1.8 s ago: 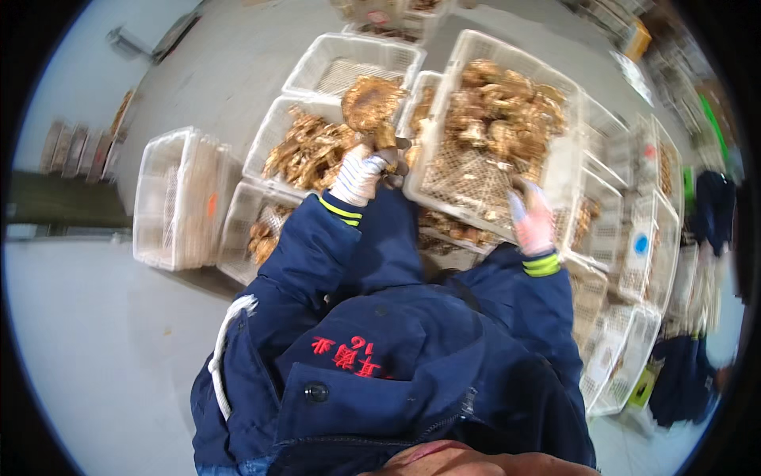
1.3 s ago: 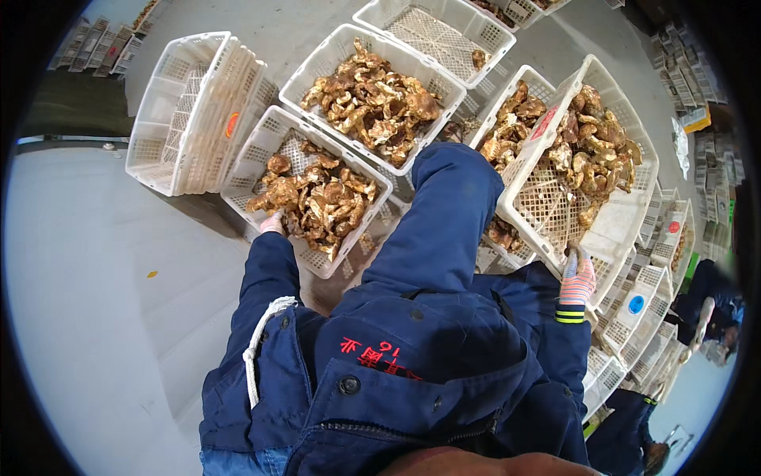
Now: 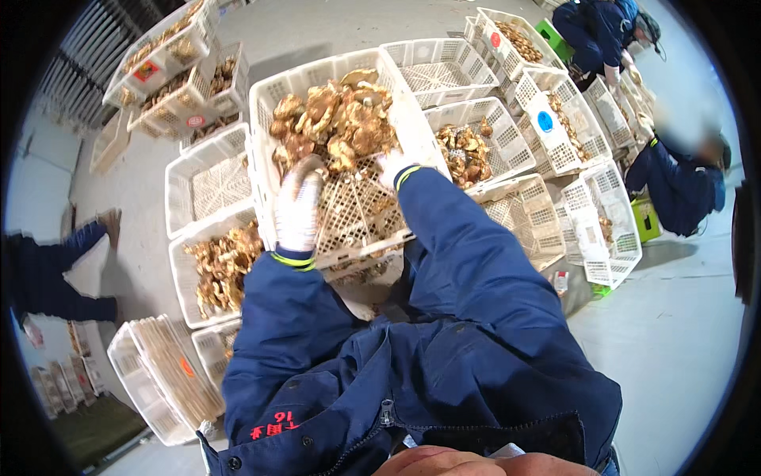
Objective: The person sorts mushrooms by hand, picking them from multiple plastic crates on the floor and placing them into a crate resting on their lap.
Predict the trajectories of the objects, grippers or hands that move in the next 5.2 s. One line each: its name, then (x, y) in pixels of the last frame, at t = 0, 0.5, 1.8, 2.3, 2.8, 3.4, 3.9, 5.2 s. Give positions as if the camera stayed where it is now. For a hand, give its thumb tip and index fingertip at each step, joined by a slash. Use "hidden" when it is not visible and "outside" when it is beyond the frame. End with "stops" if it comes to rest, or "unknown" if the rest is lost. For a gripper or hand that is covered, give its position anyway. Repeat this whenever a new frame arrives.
white plastic crate with red label, holding mushrooms: (342, 155) (342, 155) (342, 155) (342, 155) (342, 155) (342, 155) (342, 155) (314, 178)
tan broad-capped mushroom with long stem: (341, 155) (334, 182) (290, 176) (218, 244) (230, 342) (234, 207) (221, 386) (228, 312)
left hand: (301, 183)/(299, 168) (340, 180)/(328, 164) (305, 170)/(307, 164) (201, 255)/(210, 220) (239, 352)/(235, 348) (236, 229)/(244, 224) (225, 383)/(227, 384) (236, 322)/(236, 313)
right hand: (376, 172)/(374, 158) (344, 160)/(336, 164) (377, 120)/(377, 107) (344, 116)/(341, 102) (379, 118)/(391, 103) (349, 138)/(346, 114) (335, 152)/(335, 136) (345, 223)/(338, 208)

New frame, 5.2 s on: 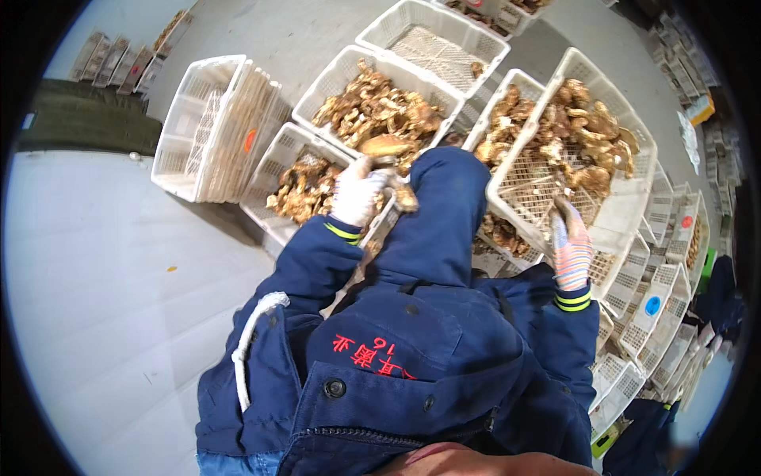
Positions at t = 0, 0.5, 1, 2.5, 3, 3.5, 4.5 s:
white plastic crate with red label, holding mushrooms: (574, 167) (562, 161) (551, 150) (517, 168) (564, 167) (567, 164) (559, 147)
tan broad-capped mushroom with long stem: (386, 150) (274, 219) (321, 177) hidden (281, 206) (294, 200) (299, 202)
left hand: (390, 166)/(395, 159) (279, 213)/(280, 218) (324, 183)/(322, 162) (271, 209)/(267, 211) (267, 238)/(262, 237) (315, 216)/(298, 206) (333, 200)/(320, 186)
right hand: (557, 217)/(560, 202) (555, 223)/(553, 213) (551, 212)/(553, 192) (595, 281)/(603, 284) (618, 256)/(624, 238) (563, 228)/(559, 220) (568, 236)/(565, 230)

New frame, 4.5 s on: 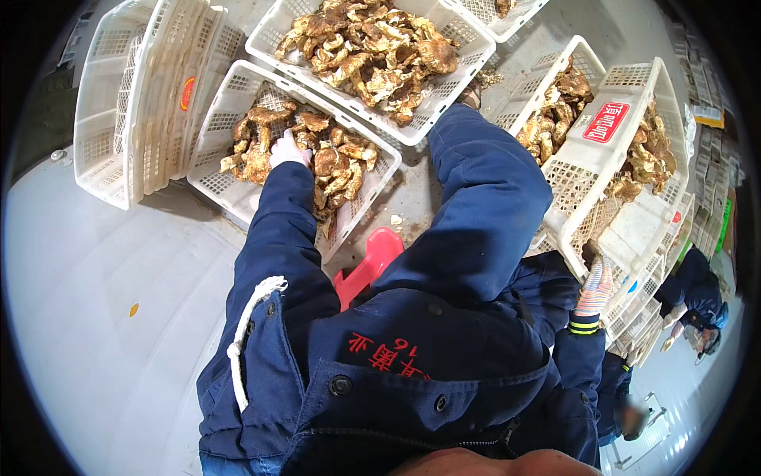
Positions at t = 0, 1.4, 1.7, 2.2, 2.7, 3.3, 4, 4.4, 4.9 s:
white plastic crate with red label, holding mushrooms: (624, 173) (622, 183) (623, 181) (618, 184) (618, 181) (628, 204) (646, 236) (627, 187) (627, 187)
tan broad-capped mushroom with long stem: (264, 157) (261, 150) (256, 158) (263, 171) (260, 171) (271, 188) hidden hidden hidden
small slender mushroom: hidden hidden hidden hidden hidden hidden (637, 237) (602, 171) (636, 211)
brown and cream mushroom: hidden hidden hidden hidden hidden hidden hidden (610, 161) (629, 180)
left hand: (308, 151)/(289, 133) (267, 134)/(261, 129) (279, 161)/(268, 153) (301, 206)/(287, 191) (287, 184)/(269, 172) (203, 176)/(197, 164) (636, 187)/(639, 160) (611, 159)/(610, 146) (636, 204)/(619, 205)
right hand: (599, 259)/(594, 245) (597, 254)/(594, 241) (596, 250)/(592, 235) (598, 253)/(593, 239) (598, 253)/(594, 238) (593, 252)/(592, 237) (621, 261)/(626, 248) (603, 182)/(614, 170) (635, 225)/(660, 209)

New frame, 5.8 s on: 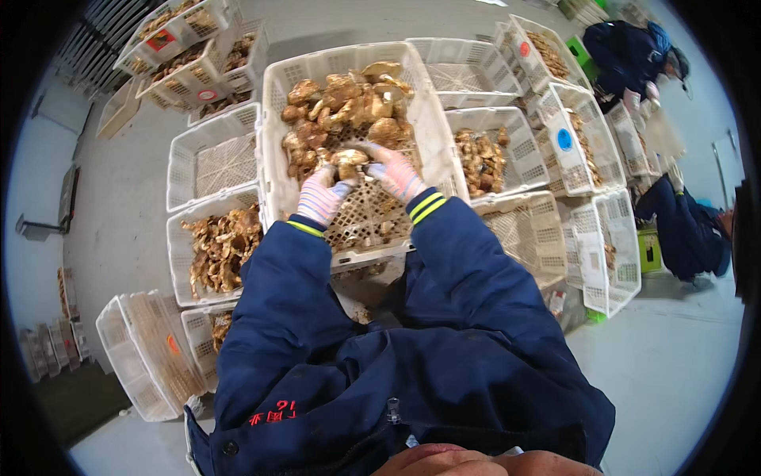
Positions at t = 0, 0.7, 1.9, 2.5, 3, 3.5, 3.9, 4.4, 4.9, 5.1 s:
white plastic crate with red label, holding mushrooms: (357, 149) (361, 146) (356, 164) (357, 157) (366, 151) (370, 150) (373, 144) (366, 143) (354, 151) (354, 151)
brown and cream mushroom: (348, 161) (298, 170) (234, 334) hidden hidden hidden hidden hidden hidden hidden
left hand: (353, 180)/(349, 165) (300, 165)/(300, 151) (245, 332)/(233, 337) (258, 183)/(255, 169) (341, 187)/(343, 181) (342, 191)/(341, 185) (339, 191)/(341, 189) (336, 201)/(338, 192) (350, 199)/(349, 190) (364, 199)/(366, 192)
right hand: (366, 169)/(349, 146) (371, 227)/(377, 219) (386, 215)/(384, 203) (373, 222)/(378, 212) (375, 221)/(380, 209) (375, 221)/(382, 215) (367, 222)/(374, 212) (364, 224)/(374, 216) (377, 117)/(386, 90) (368, 89)/(386, 68)

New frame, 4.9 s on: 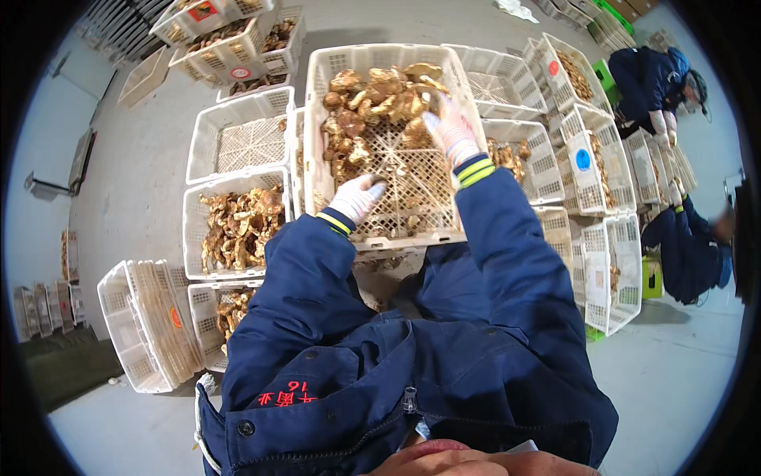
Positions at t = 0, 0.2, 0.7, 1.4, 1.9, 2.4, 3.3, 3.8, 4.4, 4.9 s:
large brown mushroom with white underside: (408, 105) (405, 100) (407, 92) (390, 171) (415, 201) (421, 189) (228, 262) (187, 202) (210, 307) hidden
left hand: (384, 188)/(383, 180) (398, 190)/(400, 184) (392, 179)/(395, 174) (398, 197)/(392, 178) (388, 207)/(394, 195) (405, 228)/(407, 210) (235, 269)/(233, 271) (193, 215)/(200, 216) (218, 308)/(212, 310) (310, 183)/(311, 168)
right hand: (422, 115)/(433, 91) (413, 87)/(432, 71) (438, 101)/(432, 89) (398, 208)/(396, 186) (434, 189)/(417, 179) (431, 209)/(426, 190) (423, 218)/(418, 206) (425, 217)/(421, 206) (406, 223)/(408, 205) (402, 116)/(406, 94)

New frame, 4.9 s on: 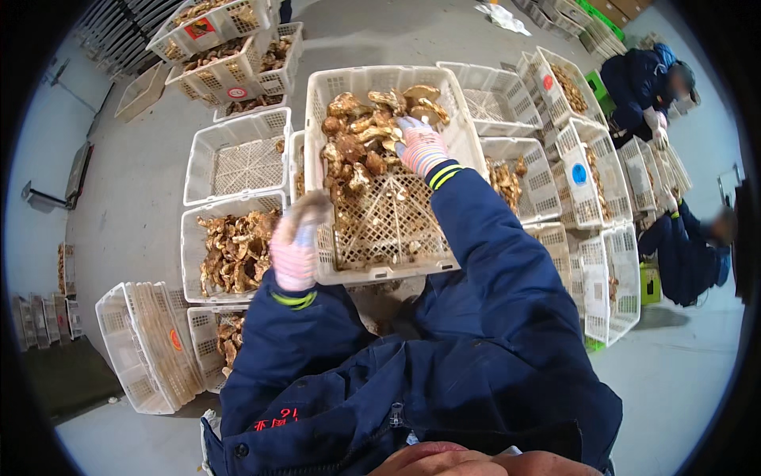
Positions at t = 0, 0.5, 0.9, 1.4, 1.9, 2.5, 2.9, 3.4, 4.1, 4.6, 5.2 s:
large round brown-capped mushroom: hidden (404, 141) (409, 226) (446, 281) (360, 302) (267, 346) (228, 362) hidden hidden hidden hidden
small mushroom with pale stem: hidden hidden hidden hidden (363, 180) (363, 180) (370, 176) (390, 208) hidden hidden hidden
golden-brown capped mushroom: hidden hidden hidden hidden hidden hidden hidden hidden (392, 175) (386, 177) (373, 179)
left hand: (310, 217)/(310, 200) (381, 199)/(390, 194) (383, 226)/(385, 190) (403, 260)/(402, 244) (326, 272)/(343, 252) (223, 311)/(219, 302) (357, 212)/(346, 193) (381, 215)/(378, 206) (382, 216)/(388, 219) (375, 212)/(374, 236) (381, 219)/(381, 204)
right hand: (398, 141)/(401, 119) (413, 132)/(415, 119) (434, 208)/(435, 163) (467, 275)/(456, 259) (456, 255)/(454, 216) (382, 181)/(388, 159) (378, 173)/(384, 162) (403, 208)/(392, 199) (380, 193)/(383, 179) (377, 186)/(377, 180) (374, 198)/(384, 183)

